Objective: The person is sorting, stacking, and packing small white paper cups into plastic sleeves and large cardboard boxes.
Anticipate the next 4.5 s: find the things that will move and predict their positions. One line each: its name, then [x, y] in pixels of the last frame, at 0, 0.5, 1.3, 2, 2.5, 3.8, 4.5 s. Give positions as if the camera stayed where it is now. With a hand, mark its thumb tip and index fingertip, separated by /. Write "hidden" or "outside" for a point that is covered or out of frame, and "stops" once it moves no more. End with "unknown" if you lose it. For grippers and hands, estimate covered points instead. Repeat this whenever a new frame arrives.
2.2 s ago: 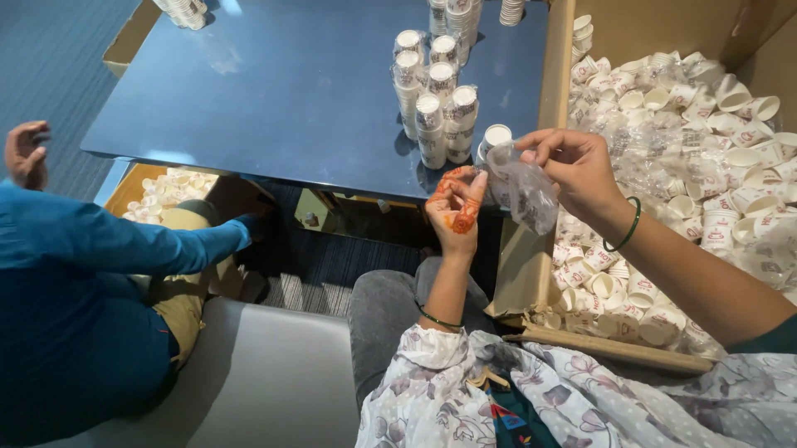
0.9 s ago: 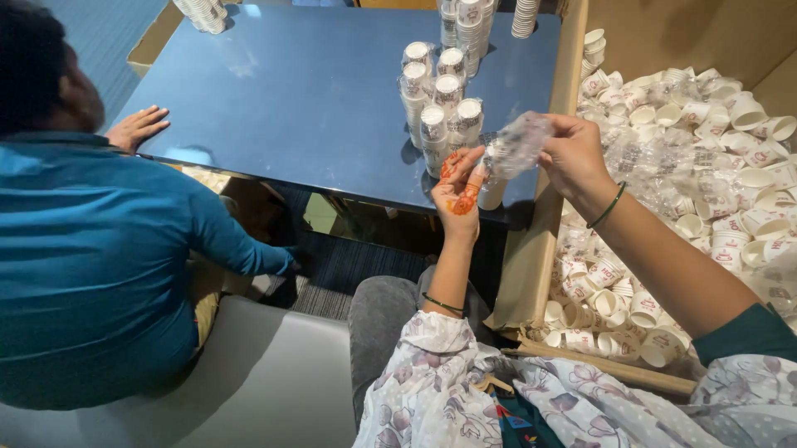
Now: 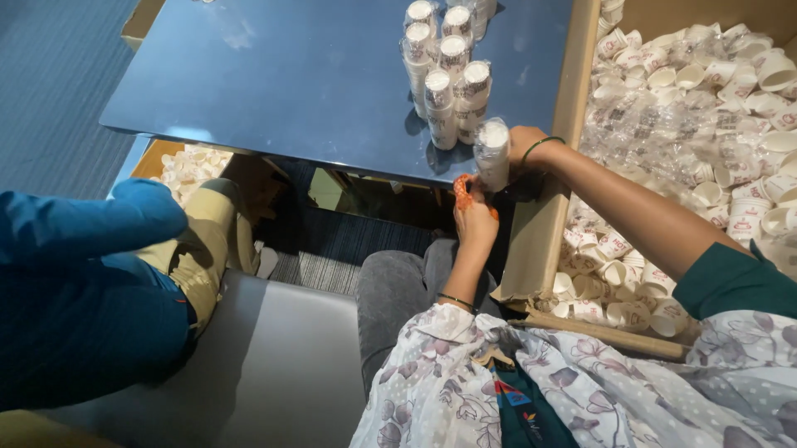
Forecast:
tall stack of white paper cups: [492, 154] [560, 218] [633, 265] [605, 283] [542, 289] [526, 259] [548, 270]
clear plastic sleeve: [492, 152] [558, 222] [614, 261] [597, 284] [536, 288] [522, 267] [545, 275]
left hand: [486, 205]/[479, 173] [487, 193]/[490, 158] [583, 193]/[579, 190] [573, 191]/[582, 229] [518, 194]/[544, 227] [495, 173]/[514, 183] [517, 188]/[529, 213]
right hand: [493, 162]/[501, 154] [519, 132]/[503, 139] [627, 158]/[615, 161] [610, 169]/[602, 183] [577, 169]/[575, 174] [562, 198]/[544, 224] [560, 193]/[536, 201]

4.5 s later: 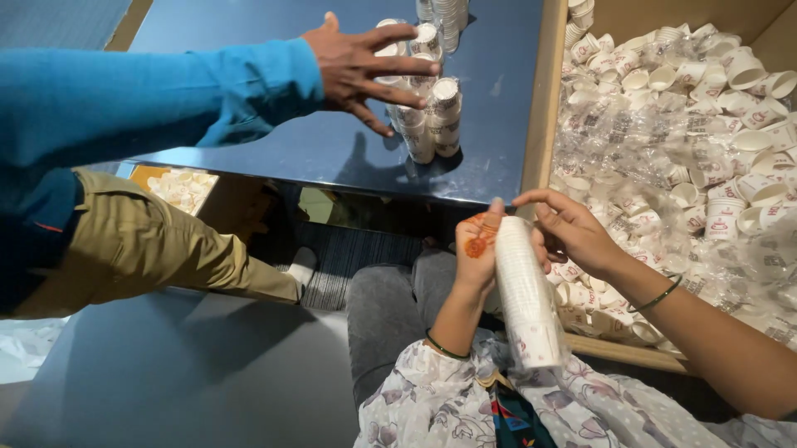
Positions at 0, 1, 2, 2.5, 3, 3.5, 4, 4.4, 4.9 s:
tall stack of white paper cups: [527, 292] [511, 174] [416, 90] [416, 90] [416, 90] [416, 90] hidden hidden hidden
clear plastic sleeve: [527, 295] [511, 174] [416, 90] [416, 90] [416, 90] [416, 90] hidden hidden hidden
bunch of empty printed plastic sleeves: [629, 137] [629, 137] [629, 137] [650, 129] outside [757, 94] stops
white paper cup with red print: hidden hidden hidden hidden hidden hidden hidden [570, 216] [586, 185]
left hand: [497, 206]/[511, 231] [526, 218]/[515, 192] [444, 137]/[391, 124] [578, 277]/[582, 274] [592, 276]/[593, 264] [578, 270]/[581, 267] [580, 269]/[593, 260] [583, 262]/[586, 257] [615, 234]/[553, 177]
right hand: [539, 210]/[518, 218] [533, 227]/[534, 191] [603, 141]/[600, 121] [607, 222]/[592, 215] [781, 158]/outside [599, 133]/[602, 114] [591, 214]/[578, 201] [587, 221]/[589, 217] [593, 202]/[624, 211]

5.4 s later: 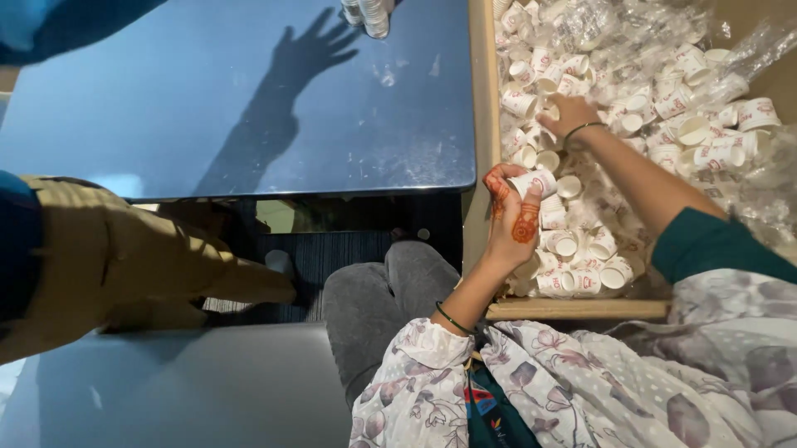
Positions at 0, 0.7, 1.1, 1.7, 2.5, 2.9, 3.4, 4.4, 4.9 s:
white paper cup with red print: [533, 185] [543, 176] [537, 189] [516, 186] [526, 200] [536, 209] [534, 211] [536, 229] [547, 238]
white paper cup with red print: hidden [566, 122] [540, 151] [526, 176] [530, 192] [542, 202] [539, 204] [536, 220] [549, 230]
short stack of white paper cups: hidden [598, 124] [575, 160] [587, 140] [542, 172] [558, 184] [548, 191] [536, 208] [555, 217]
white paper cup with red print: hidden hidden hidden hidden hidden [573, 141] [569, 155] [537, 176] [563, 189]
left hand: [533, 185]/[518, 173] [542, 180]/[530, 165] [538, 193]/[527, 155] [523, 184]/[506, 169] [537, 191]/[538, 177] [554, 206]/[548, 182] [553, 206]/[544, 182] [530, 190]/[541, 184] [553, 195]/[562, 188]
right hand: [536, 119]/[550, 98] [580, 143]/[577, 117] [558, 174]/[544, 129] [599, 147]/[589, 100] [537, 195]/[529, 178] [564, 163]/[561, 127] [570, 175]/[533, 171] [543, 229]/[531, 200] [598, 124]/[570, 116]

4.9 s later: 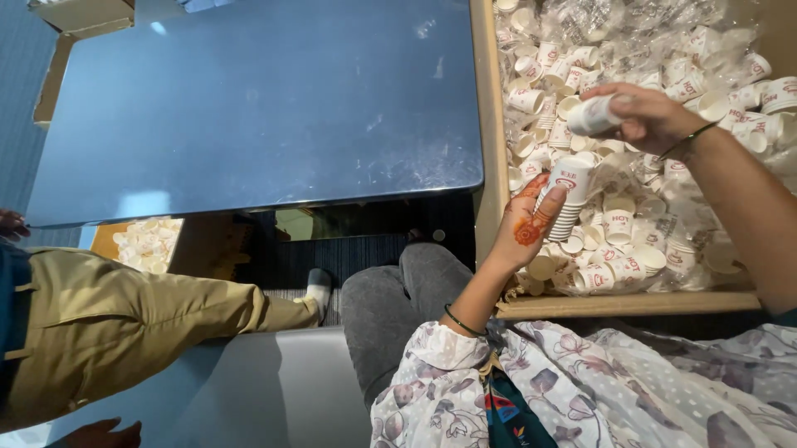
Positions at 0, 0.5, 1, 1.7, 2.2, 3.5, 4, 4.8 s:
white paper cup with red print: [557, 233] [551, 231] [551, 243] [548, 241] [547, 242] [549, 245] [544, 244] [555, 235]
white paper cup with red print: [559, 224] [554, 224] [553, 236] [551, 234] [550, 235] [551, 237] [547, 235] [562, 229]
short stack of white paper cups: [564, 210] [562, 211] [558, 224] [555, 223] [554, 224] [553, 224] [551, 222] [572, 222]
white paper cup with red print: [570, 180] [572, 184] [563, 208] [559, 210] [558, 210] [555, 210] [554, 208] [580, 215]
short stack of white paper cups: [595, 115] [610, 133] [576, 175] [568, 177] [567, 178] [562, 172] [564, 171] [602, 199]
white paper cup with red print: hidden hidden hidden hidden hidden hidden [587, 125] [655, 187]
left hand: [559, 188]/[571, 180] [564, 192]/[570, 184] [566, 201]/[550, 169] [564, 198]/[555, 155] [561, 201]/[555, 159] [555, 200]/[545, 159] [557, 200]/[548, 155] [577, 217]/[576, 173]
right hand: [608, 109]/[579, 102] [631, 98]/[572, 135] [582, 137]/[528, 162] [545, 221]/[532, 211] [553, 215]/[537, 197] [551, 181]/[542, 167] [612, 138]/[595, 119] [675, 230]/[563, 152]

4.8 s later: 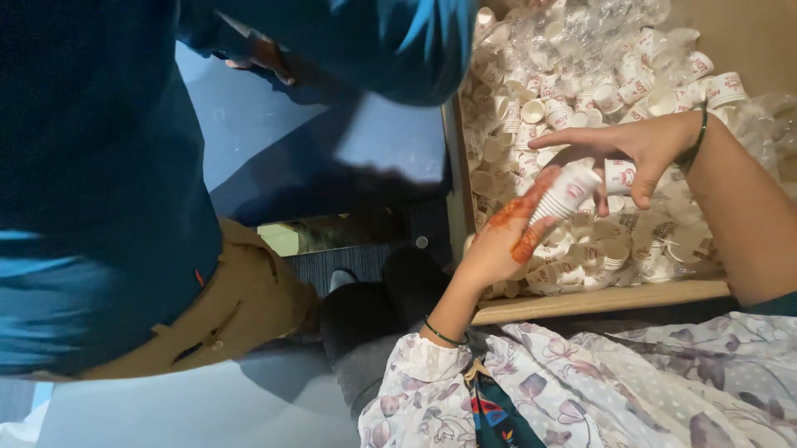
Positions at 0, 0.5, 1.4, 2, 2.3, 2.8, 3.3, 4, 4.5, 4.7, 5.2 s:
white paper cup with red print: [528, 229] [538, 229] [527, 221] [534, 218] [533, 226] [525, 230] [515, 239] [517, 240] [524, 246] [519, 244] [518, 235]
white paper cup with red print: [534, 223] [546, 224] [532, 213] [540, 212] [538, 219] [530, 222] [518, 231] [519, 231] [525, 237] [522, 236] [520, 227]
short stack of white paper cups: [543, 215] [556, 219] [539, 201] [547, 202] [545, 208] [539, 210] [522, 216] [521, 218] [528, 225] [526, 223] [525, 215]
white paper cup with red print: [550, 208] [566, 214] [546, 192] [555, 194] [553, 199] [546, 197] [525, 200] [524, 204] [531, 211] [530, 209] [530, 203]
short stack of white paper cups: [570, 190] [588, 205] [562, 168] [574, 170] [573, 175] [565, 171] [533, 164] [529, 181] [537, 187] stops
short stack of white paper cups: hidden hidden hidden hidden hidden [551, 117] [543, 109] [535, 139] [546, 149] stops
few nested white paper cups: hidden hidden hidden hidden hidden hidden hidden hidden hidden [578, 130] [578, 92]
left hand: [547, 209]/[543, 165] [562, 228]/[568, 189] [539, 200]/[539, 155] [551, 204]/[553, 158] [551, 208]/[555, 162] [543, 204]/[548, 159] [523, 190]/[516, 149] [531, 206]/[505, 150] [540, 210]/[520, 156] stops
right hand: [641, 216]/[529, 146] [591, 174]/[531, 152] [557, 184]/[551, 177] [556, 184]/[552, 174] [559, 176]/[556, 167] [559, 121]/[558, 102] [589, 120]/[576, 98] [552, 143]/[545, 129] [553, 162]/[554, 141] [573, 142]/[569, 118] [588, 99]/[597, 63]

